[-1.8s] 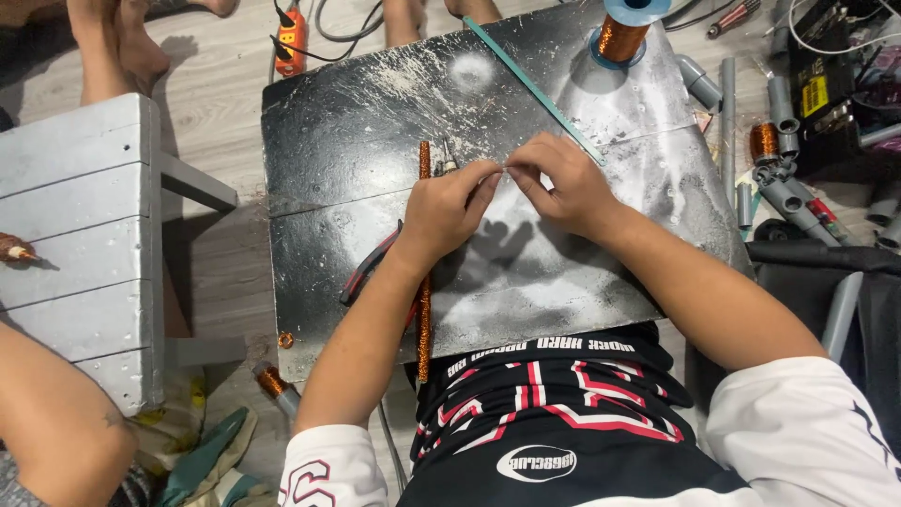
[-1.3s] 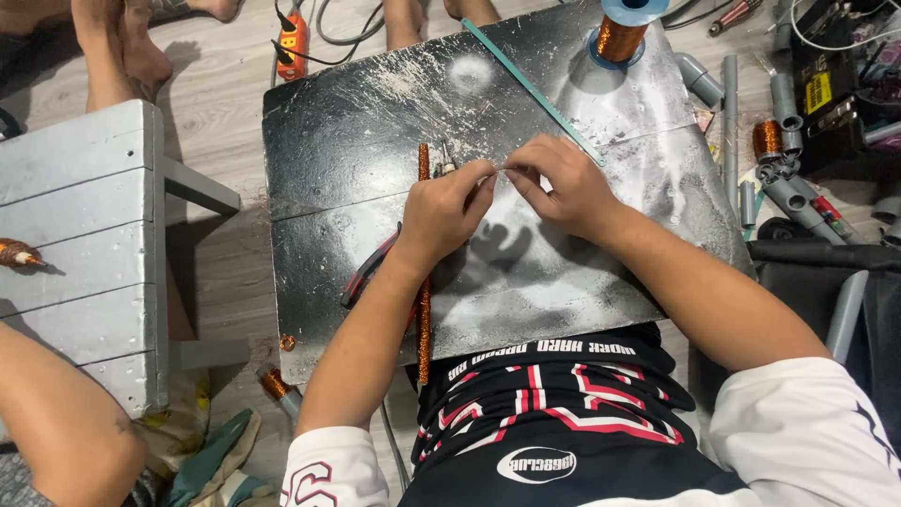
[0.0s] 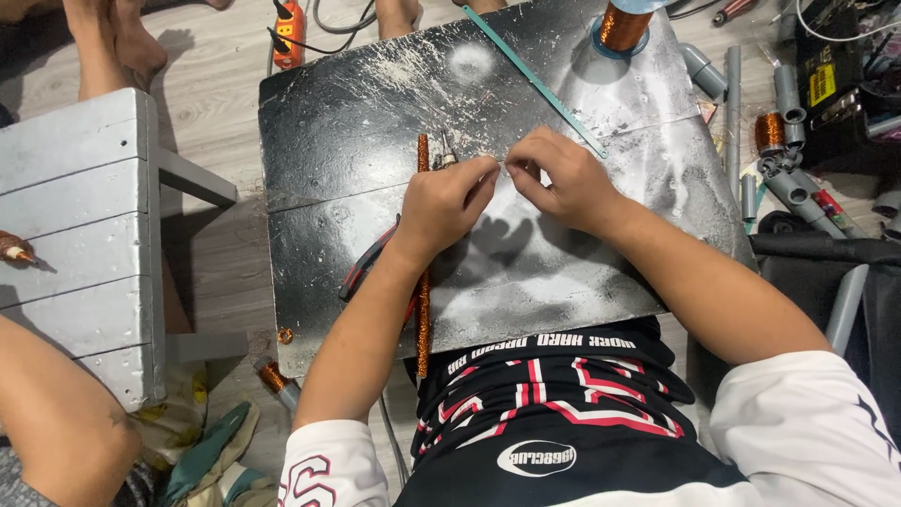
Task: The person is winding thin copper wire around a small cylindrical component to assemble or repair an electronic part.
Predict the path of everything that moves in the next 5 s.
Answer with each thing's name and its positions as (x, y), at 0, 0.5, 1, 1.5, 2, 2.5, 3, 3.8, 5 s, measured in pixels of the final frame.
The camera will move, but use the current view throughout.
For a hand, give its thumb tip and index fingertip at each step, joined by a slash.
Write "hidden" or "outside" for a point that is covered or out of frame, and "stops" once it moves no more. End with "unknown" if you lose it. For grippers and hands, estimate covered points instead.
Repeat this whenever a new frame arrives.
long rod wound with copper wire: (422, 273) (422, 273) (422, 273) (422, 273) (422, 273) (422, 273) (422, 273) (422, 273) (421, 254)
left hand: (495, 173)/(497, 164) (497, 172)/(498, 163) (487, 174)/(492, 165) (494, 171)/(493, 166) (496, 167)/(496, 163) (483, 163)/(485, 160) (477, 159)/(479, 154) (458, 137)/(465, 136) (430, 156)/(414, 132)
right hand: (509, 164)/(508, 160) (509, 164)/(510, 160) (584, 479)/(576, 481) (570, 495)/outside (558, 476)/(579, 481) (521, 307)/(531, 320) (491, 158)/(493, 153) (501, 138)/(493, 139) (659, 19)/(648, 8)

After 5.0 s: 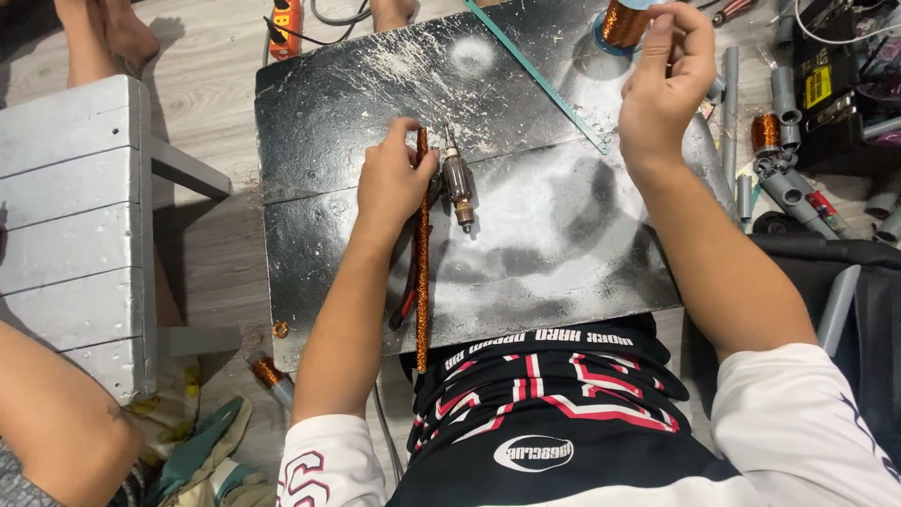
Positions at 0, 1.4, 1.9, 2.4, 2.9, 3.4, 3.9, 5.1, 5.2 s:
long rod wound with copper wire: (422, 249) (391, 204) stops
left hand: (432, 154)/(416, 128) (381, 106)/(366, 69) (381, 109)/(377, 68) (366, 105)/(365, 70) (367, 104)/(365, 72) (376, 106)/(370, 75) (375, 108)/(365, 74) (392, 123)/(363, 71) (392, 124)/(364, 75)
right hand: (663, 22)/(652, 11) (696, 12)/(670, 18) (507, 176)/(481, 167) (499, 184)/(489, 163) (506, 162)/(512, 157) (530, 123)/(537, 121) (547, 104)/(543, 99) (516, 142)/(541, 149) (519, 137)/(544, 146)

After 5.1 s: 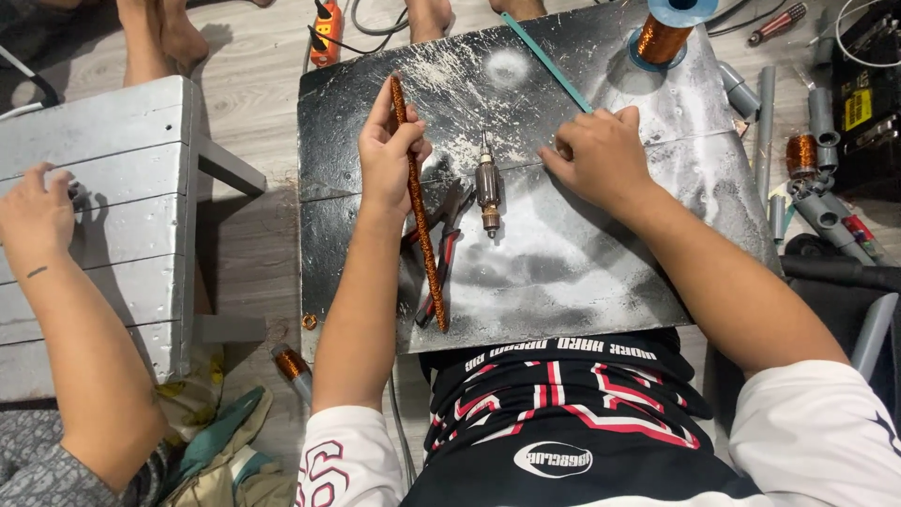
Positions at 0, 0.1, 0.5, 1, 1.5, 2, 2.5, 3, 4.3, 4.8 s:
long rod wound with copper wire: (418, 204) (420, 204) (424, 210) (425, 210) (427, 211) (424, 195) (416, 191) (421, 193) (431, 203) (447, 219)
left hand: (420, 124)/(394, 72) (420, 125)/(395, 76) (426, 128)/(406, 89) (425, 125)/(406, 97) (424, 126)/(404, 99) (405, 109)/(382, 82) (401, 106)/(381, 76) (407, 109)/(392, 79) (418, 111)/(428, 85) (443, 123)/(464, 102)
right hand: (541, 148)/(566, 155) (544, 143)/(569, 153) (552, 134)/(576, 146) (562, 115)/(582, 137) (563, 96)/(594, 123) (566, 87)/(598, 122) (538, 123)/(569, 149) (527, 161)/(524, 160) (546, 147)/(559, 114) (513, 183)/(513, 189)

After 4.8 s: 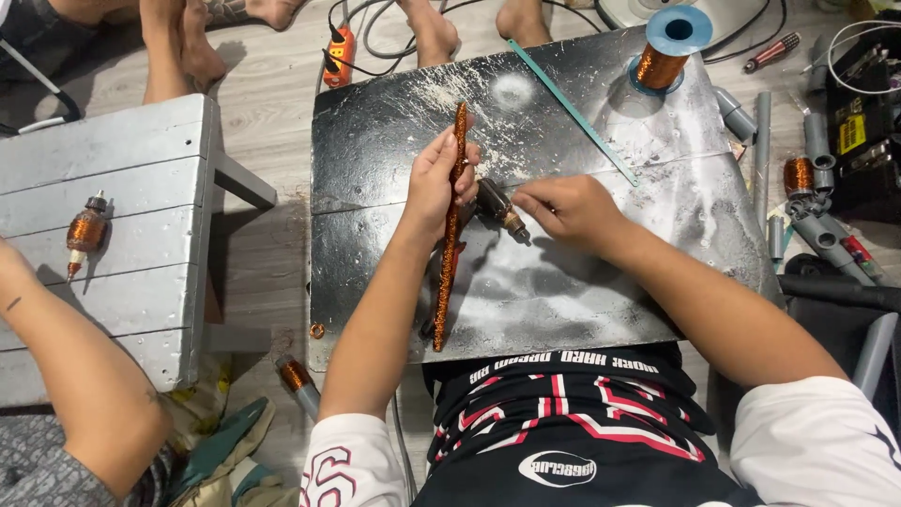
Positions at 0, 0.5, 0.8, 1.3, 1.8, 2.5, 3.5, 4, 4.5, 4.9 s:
long rod wound with copper wire: (452, 228) (451, 231) (450, 236) (451, 235) (442, 229) (460, 233) (520, 149) (512, 152) (490, 148) (485, 139)
left hand: (450, 135)/(470, 116) (470, 145)/(476, 122) (474, 150)/(494, 128) (469, 144)/(492, 124) (447, 131)/(471, 129) (450, 136)/(467, 136) (432, 127)/(430, 128) (439, 128)/(432, 126) (411, 119)/(410, 120) (408, 119)/(406, 117)
right hand: (517, 193)/(517, 199) (529, 174)/(536, 187) (532, 171)/(539, 182) (531, 173)/(539, 183) (532, 170)/(537, 177) (541, 164)/(542, 171) (517, 207)/(489, 184) (518, 205)/(491, 174) (515, 214)/(489, 176) (523, 206)/(496, 177)

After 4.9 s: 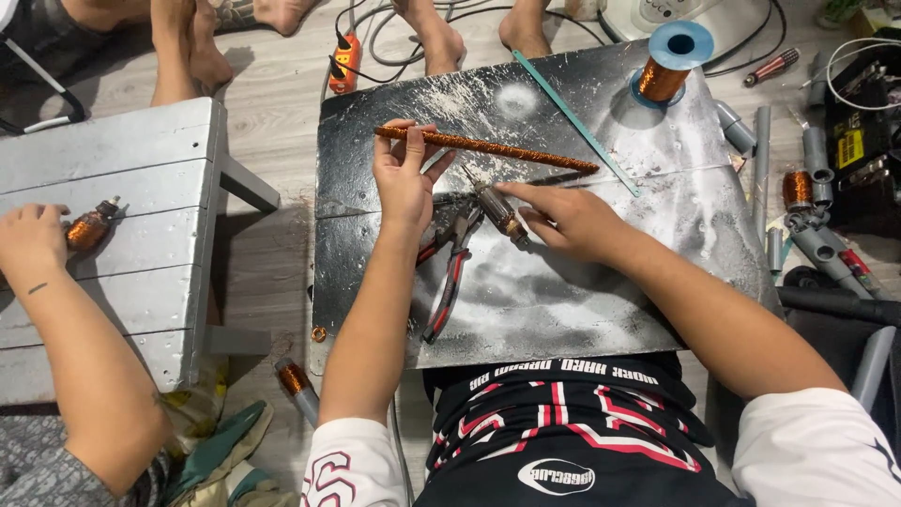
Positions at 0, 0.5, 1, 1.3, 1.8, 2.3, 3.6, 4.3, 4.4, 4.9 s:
long rod wound with copper wire: (487, 148) (478, 143) (442, 135) (438, 141) (451, 163) (467, 200) (450, 104) (457, 189) (455, 194) (446, 208)
left hand: (411, 126)/(410, 125) (403, 126)/(399, 119) (361, 123)/(356, 114) (355, 122)/(355, 113) (346, 122)/(353, 113) (379, 121)/(396, 113) (358, 132)/(356, 135) (352, 128)/(363, 119) (351, 130)/(363, 120) (360, 127)/(372, 118)
right hand: (524, 214)/(498, 185) (532, 203)/(506, 185) (543, 183)/(528, 165) (550, 170)/(541, 155) (576, 138)/(578, 144) (604, 116)/(603, 128) (560, 167)/(549, 162) (586, 123)/(603, 137) (585, 126)/(604, 141) (574, 137)/(620, 158)

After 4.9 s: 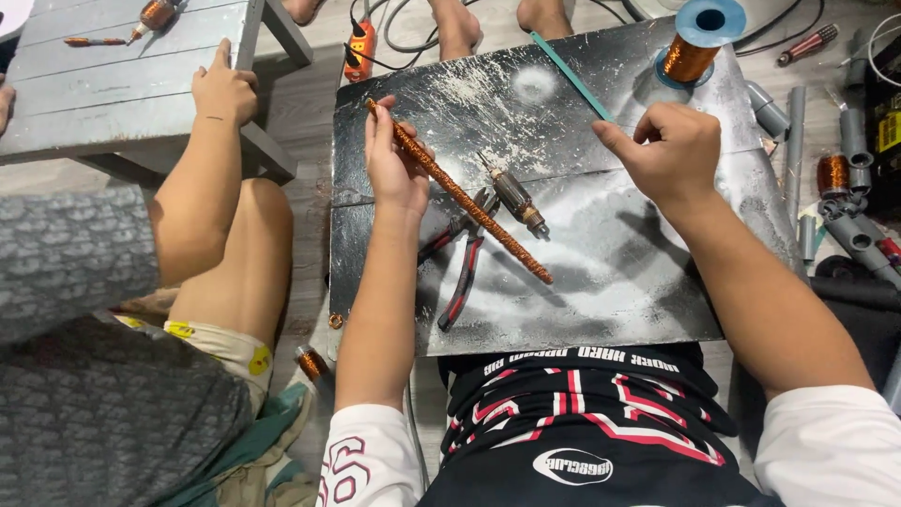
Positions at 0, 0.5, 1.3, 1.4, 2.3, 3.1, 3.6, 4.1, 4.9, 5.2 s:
long rod wound with copper wire: (459, 193) (438, 213) (432, 215) (432, 216) (429, 223) (440, 215) (446, 213) (468, 180) (469, 95) (465, 99)
left hand: (373, 108)/(385, 99) (386, 107)/(404, 93) (385, 108)/(404, 94) (386, 108)/(403, 94) (399, 106)/(422, 95) (379, 101)/(400, 130) (366, 111)/(403, 119) (366, 114)/(401, 123) (358, 120)/(388, 111) (368, 112)/(391, 111)
right hand: (595, 119)/(643, 142) (583, 140)/(622, 150) (598, 156)/(581, 147) (600, 154)/(585, 147) (628, 146)/(605, 154) (630, 140)/(599, 155) (608, 147)/(591, 152) (588, 138)/(594, 149) (580, 152)/(570, 147) (575, 156)/(567, 150)

